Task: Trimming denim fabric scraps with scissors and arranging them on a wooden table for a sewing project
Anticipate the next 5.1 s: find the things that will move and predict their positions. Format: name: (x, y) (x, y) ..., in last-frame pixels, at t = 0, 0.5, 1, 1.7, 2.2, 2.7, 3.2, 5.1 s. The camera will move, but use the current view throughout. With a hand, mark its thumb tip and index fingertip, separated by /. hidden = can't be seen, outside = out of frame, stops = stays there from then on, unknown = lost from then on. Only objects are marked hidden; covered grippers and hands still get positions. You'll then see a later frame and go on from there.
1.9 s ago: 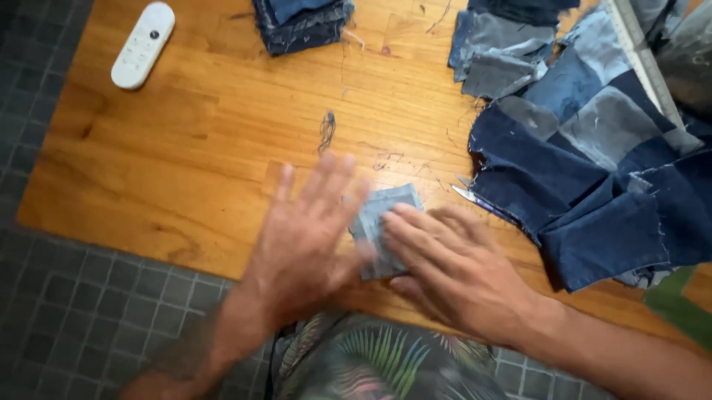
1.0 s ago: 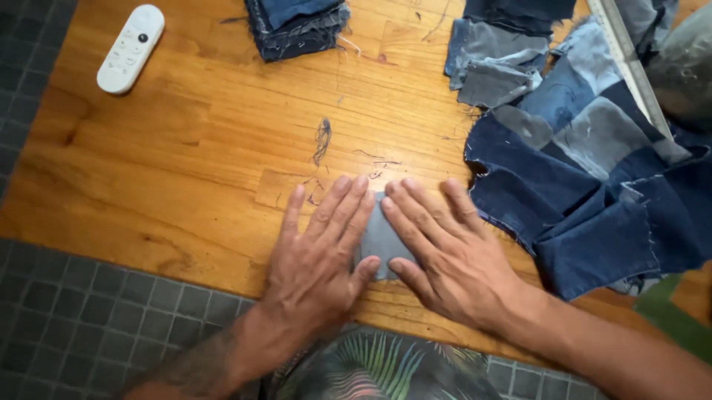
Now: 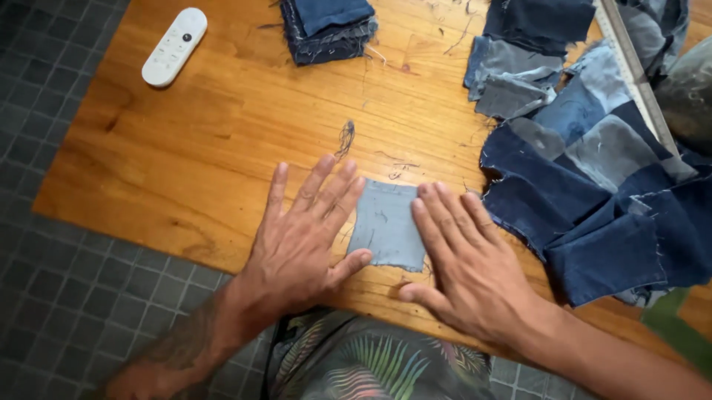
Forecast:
light blue denim square: (388, 224) (388, 224) (388, 224) (393, 231) (385, 234) (418, 249) stops
white triangular ruler: (633, 73) (633, 73) (633, 73) (633, 73) (633, 73) (633, 73) (633, 73) (490, 285)
left hand: (373, 254)/(362, 178) (383, 245)/(381, 192) (385, 260)/(378, 189) (379, 251)/(378, 182) (378, 261)/(377, 179) (381, 257)/(362, 177) (388, 271)/(361, 184) (460, 264)/(454, 243)
right hand: (395, 295)/(415, 199) (380, 221)/(383, 217) (395, 208)/(398, 207) (395, 345)/(395, 330) (397, 271)/(394, 206) (396, 266)/(405, 194) (413, 264)/(428, 191) unknown

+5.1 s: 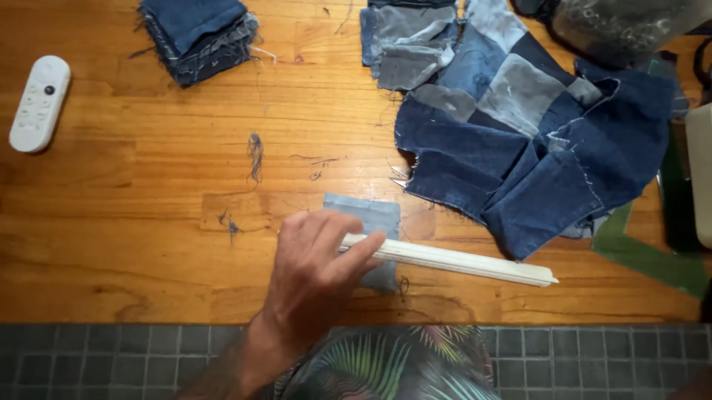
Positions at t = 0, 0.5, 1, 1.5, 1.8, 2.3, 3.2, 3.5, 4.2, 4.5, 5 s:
light blue denim square: (365, 236) (365, 236) (365, 236) (365, 236) (365, 236) (365, 236) (355, 261) (353, 267) (334, 284) stops
white triangular ruler: (443, 259) (436, 255) (469, 265) (480, 263) (450, 181) (518, 283) (461, 255) (461, 267) (441, 290) (449, 274) (452, 266)
blue pen: hidden hidden (457, 312) (479, 306) (498, 296) (476, 344) (463, 279) (463, 288) (442, 307) (455, 294) (458, 284)
left hand: (387, 257)/(378, 236) (316, 233)/(313, 232) (329, 246)/(339, 233) (338, 265)/(327, 232) (468, 354)/(473, 276) (383, 355)/(430, 352) (378, 373)/(365, 294) (374, 359)/(363, 304) (303, 284)/(301, 243) (310, 288)/(303, 246) (307, 280)/(298, 252)

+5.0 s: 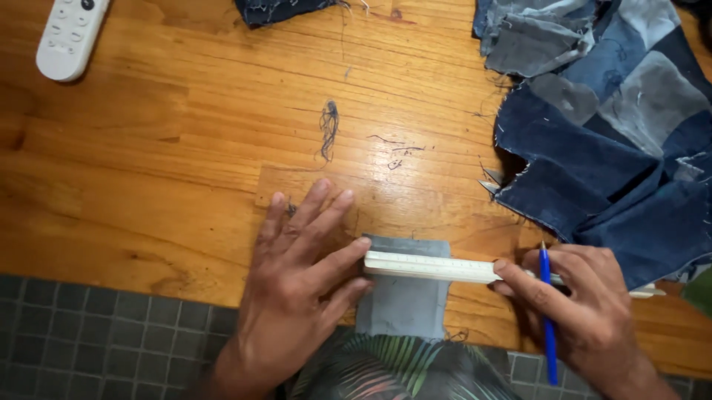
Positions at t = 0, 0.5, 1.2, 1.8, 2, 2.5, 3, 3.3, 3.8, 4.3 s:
white triangular ruler: (510, 276) (496, 268) (499, 265) (504, 264) (505, 265) (506, 267) (505, 266) (507, 267) (501, 271) (489, 265)
blue pen: (548, 314) (537, 309) (541, 304) (546, 305) (547, 307) (545, 308) (543, 306) (556, 313) (470, 263) (451, 258)
left hand: (373, 278)/(371, 247) (373, 279)/(370, 245) (367, 273)/(363, 251) (368, 264)/(364, 254) stops
right hand: (502, 284)/(501, 265) (491, 279)/(486, 258) (495, 276)/(489, 256) (499, 275)/(494, 254) (501, 275)/(495, 257) (497, 276)/(494, 259) (494, 275)/(492, 255) (513, 300)/(502, 243) (400, 263)/(386, 253) (386, 255)/(391, 253)

